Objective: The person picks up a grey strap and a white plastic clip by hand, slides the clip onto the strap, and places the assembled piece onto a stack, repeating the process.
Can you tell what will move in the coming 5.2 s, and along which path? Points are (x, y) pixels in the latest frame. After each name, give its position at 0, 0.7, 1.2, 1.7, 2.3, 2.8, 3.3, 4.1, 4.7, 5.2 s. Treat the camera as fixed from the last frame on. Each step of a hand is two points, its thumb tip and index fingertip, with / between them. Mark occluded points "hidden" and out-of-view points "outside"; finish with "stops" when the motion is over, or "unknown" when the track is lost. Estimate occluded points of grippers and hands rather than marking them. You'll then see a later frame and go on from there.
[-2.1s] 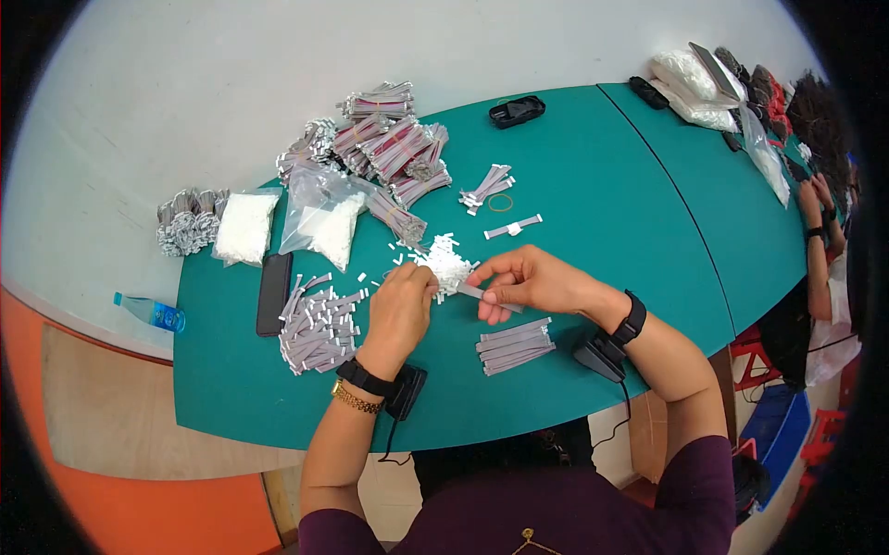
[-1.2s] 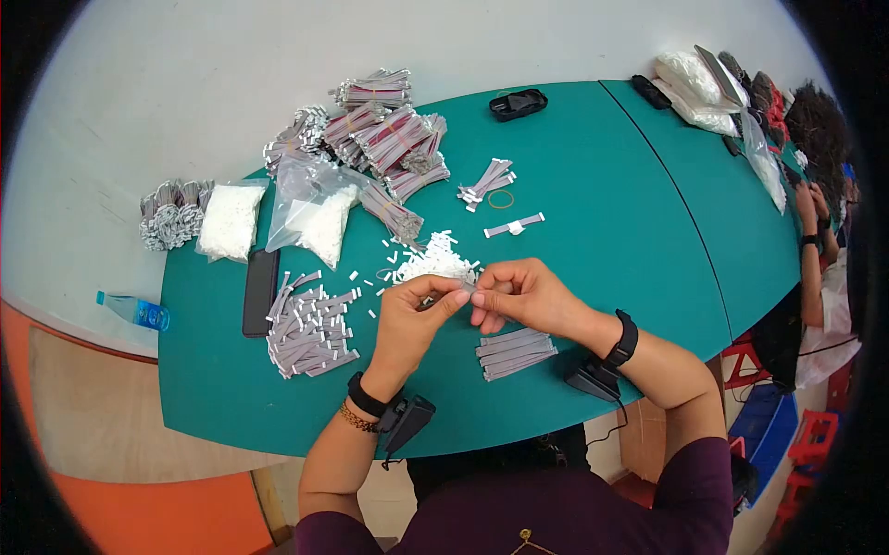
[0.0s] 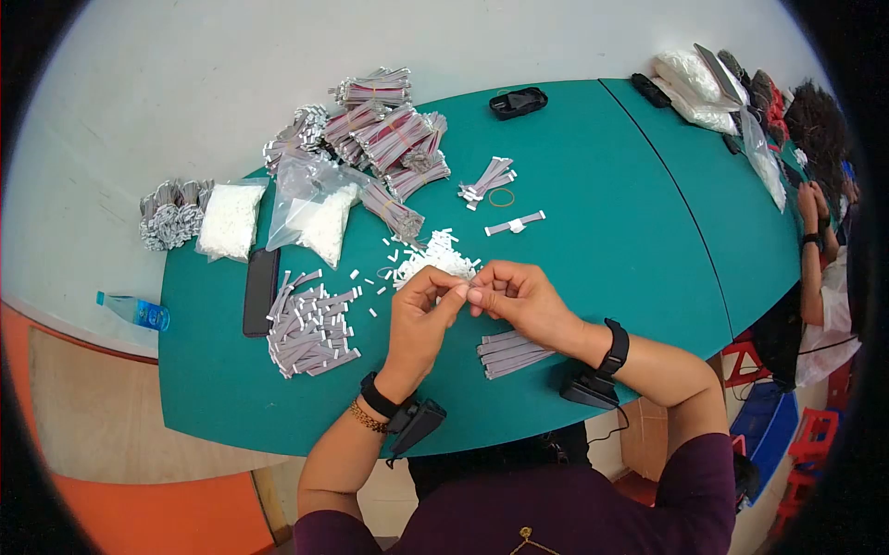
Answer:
grey strap: (483, 290) (503, 285) (507, 285) (488, 295) (491, 290) (488, 300) stops
white plastic clip: hidden hidden (431, 292) (464, 297) stops
left hand: (464, 289)/(464, 286) (413, 294)/(415, 280) (429, 292)/(427, 283) (467, 304)/(468, 295) (456, 300)/(463, 291) (456, 299)/(461, 290) (457, 302)/(463, 294) (462, 308)/(469, 298) (451, 297)/(459, 294) (453, 301)/(462, 292)

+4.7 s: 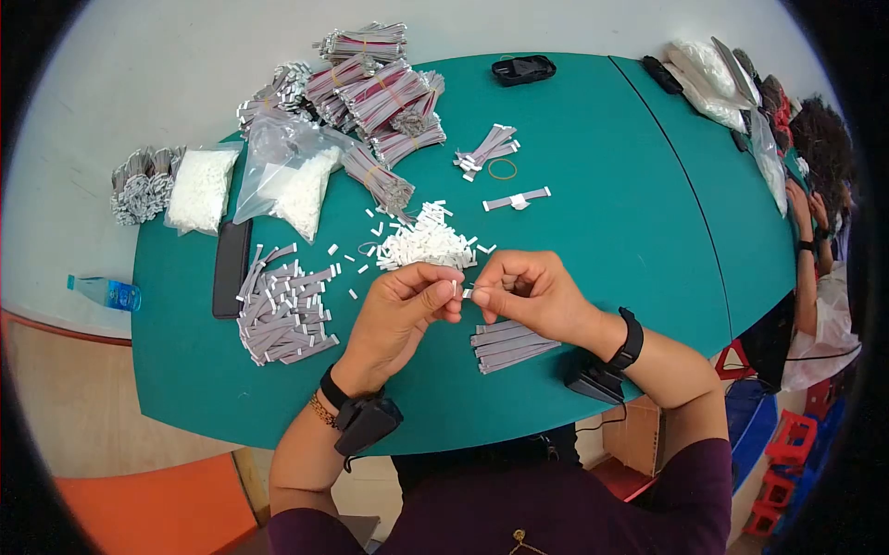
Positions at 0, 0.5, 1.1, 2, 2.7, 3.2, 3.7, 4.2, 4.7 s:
left hand: (448, 285)/(456, 280) (450, 289)/(460, 278) (452, 291)/(464, 281) (454, 293)/(466, 282) (459, 295)/(467, 282) (464, 300)/(467, 283) stops

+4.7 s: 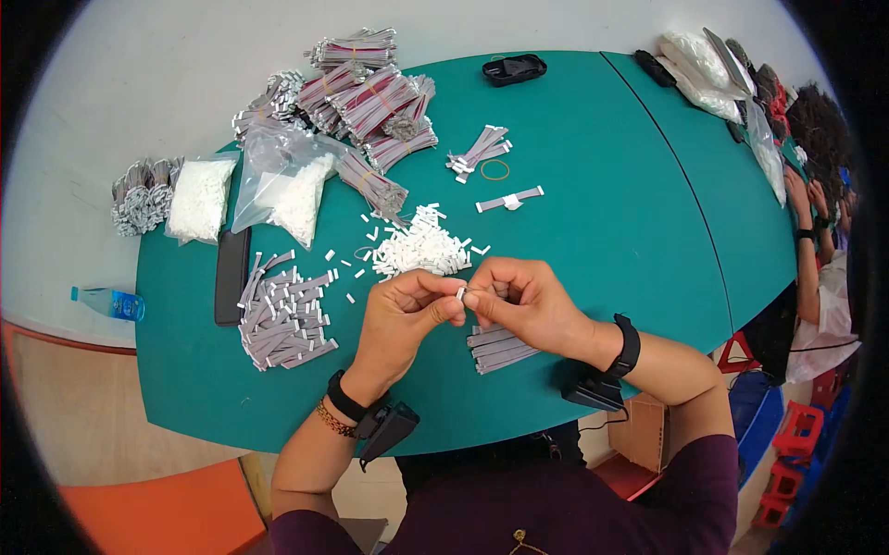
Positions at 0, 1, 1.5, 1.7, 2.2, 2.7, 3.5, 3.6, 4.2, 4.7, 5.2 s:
grey strap: (479, 296) (469, 298) (480, 305) (483, 307) (478, 313) (471, 309) (473, 307) (473, 306) (477, 301) (477, 290) (485, 271)
left hand: (457, 302)/(459, 288) (453, 294)/(455, 291) (452, 297)/(456, 295) (449, 298)/(457, 296) (453, 302)/(459, 302) (454, 299)/(460, 302) (459, 303)/(459, 301) (460, 304)/(460, 301) (458, 302)/(459, 297) (439, 284)/(436, 275) (474, 311)/(469, 304)
right hand: (470, 300)/(475, 310) (469, 289)/(472, 294) (474, 287)/(475, 297) (475, 290)/(478, 301) (472, 301)/(479, 310) (473, 302)/(483, 308) (475, 307)/(489, 309) (475, 307)/(490, 310) (472, 304)/(481, 308) (471, 290)/(475, 293) (486, 256)/(483, 267)

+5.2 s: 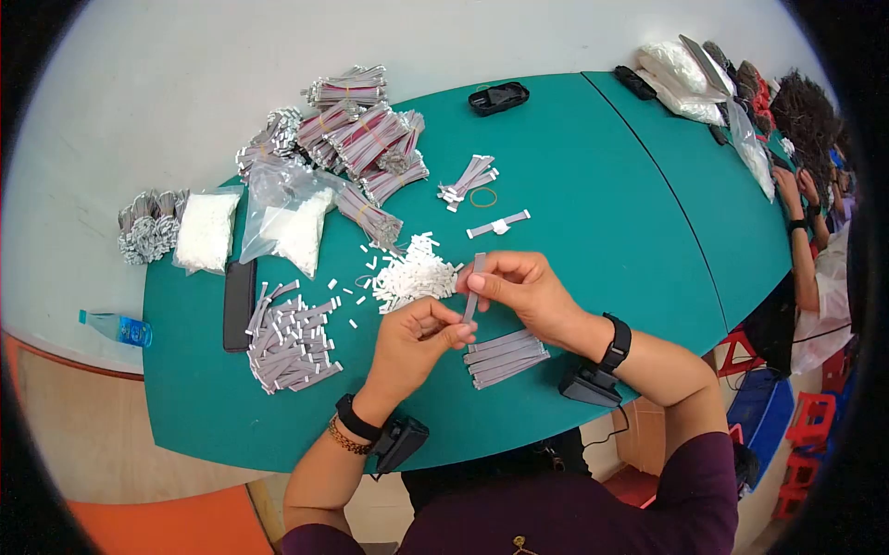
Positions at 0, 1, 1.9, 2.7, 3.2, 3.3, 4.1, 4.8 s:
grey strap: (474, 291) (465, 322) (472, 323) (483, 317) (486, 310) (485, 311) (484, 322) (484, 323)
white plastic clip: hidden hidden hidden hidden (421, 302) (423, 301) (445, 308) (439, 310)
left hand: (466, 329)/(461, 323) (447, 317)/(449, 311) (450, 317)/(452, 305) (414, 294)/(417, 283) (418, 309)/(417, 295) (419, 308)/(418, 295) (438, 313)/(440, 307) (434, 310)/(430, 304)
right hand: (473, 278)/(471, 287) (454, 325)/(460, 340) (460, 314)/(461, 327) (464, 302)/(463, 317) (466, 295)/(466, 312) (466, 296)/(466, 313) (466, 305)/(462, 318) (463, 312)/(463, 325)

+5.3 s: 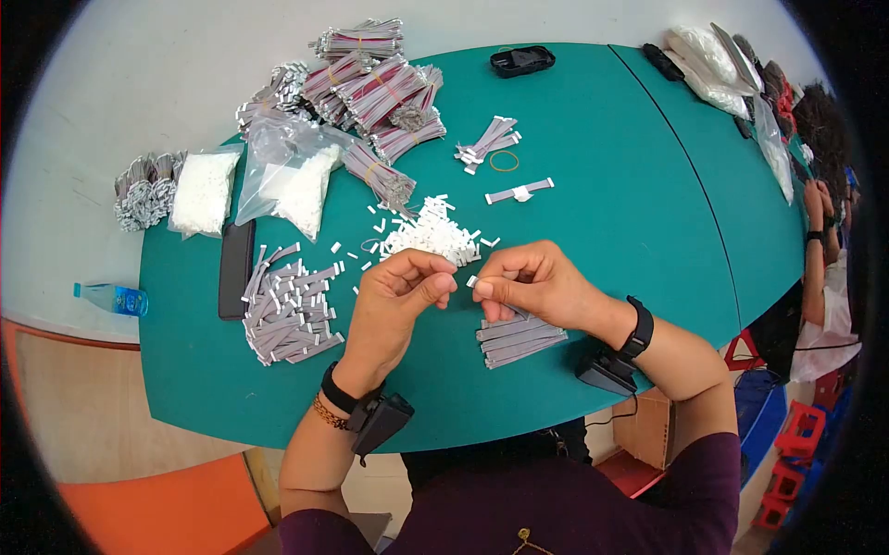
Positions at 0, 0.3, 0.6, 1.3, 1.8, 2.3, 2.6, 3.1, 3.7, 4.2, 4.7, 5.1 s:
white plastic clip: (455, 283) (454, 283) (454, 283) (460, 289) (464, 291) (465, 292) (466, 292) (467, 295) (467, 295) (470, 297) (471, 290) (471, 290)
left hand: (446, 277)/(450, 269) (445, 271)/(454, 262) (448, 281)/(455, 275) (451, 285)/(465, 276) (456, 288)/(467, 281) unknown

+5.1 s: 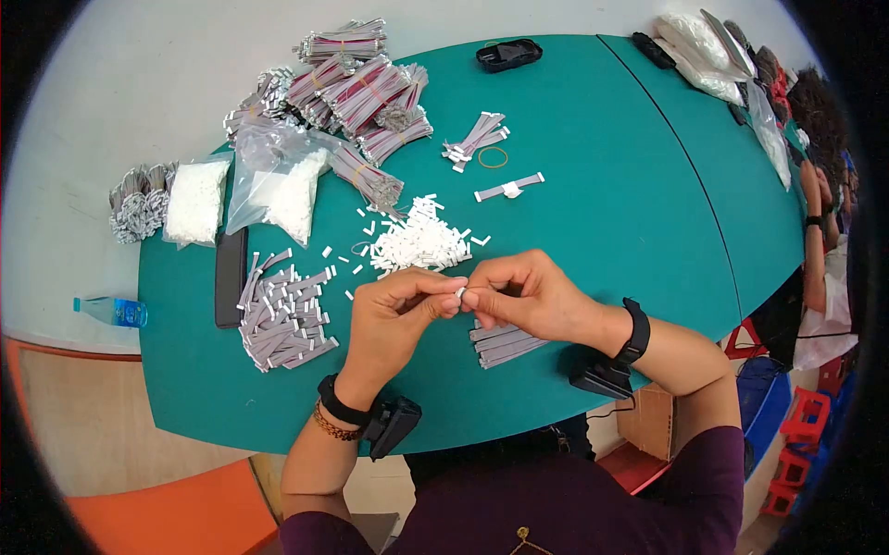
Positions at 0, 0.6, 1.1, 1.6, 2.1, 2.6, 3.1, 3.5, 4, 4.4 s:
grey strap: (490, 293) (484, 287) (477, 294) (471, 298) (454, 288) (269, 328) stops
grey strap: hidden hidden hidden hidden (507, 321) (507, 321) (506, 322) (517, 321) (498, 274) (482, 282)
small white plastic insert: hidden hidden hidden hidden hidden hidden hidden (399, 295) (460, 256) (455, 263)
left hand: (453, 299)/(460, 279) (454, 299)/(459, 276) (453, 301)/(458, 276) (450, 293)/(450, 282) (421, 279)/(422, 272) (241, 323)/(241, 317) (387, 300)/(384, 285) (397, 304)/(392, 292) (449, 265)/(448, 255) (456, 265)/(459, 256)
right hand: (470, 296)/(476, 317) (467, 290)/(470, 309) (468, 297)/(475, 315) (464, 304)/(474, 319) (470, 279)/(475, 301) (512, 319)/(512, 311) (513, 318)/(515, 311) (518, 316)/(518, 310) (490, 259)/(479, 258) (475, 272)/(473, 274)

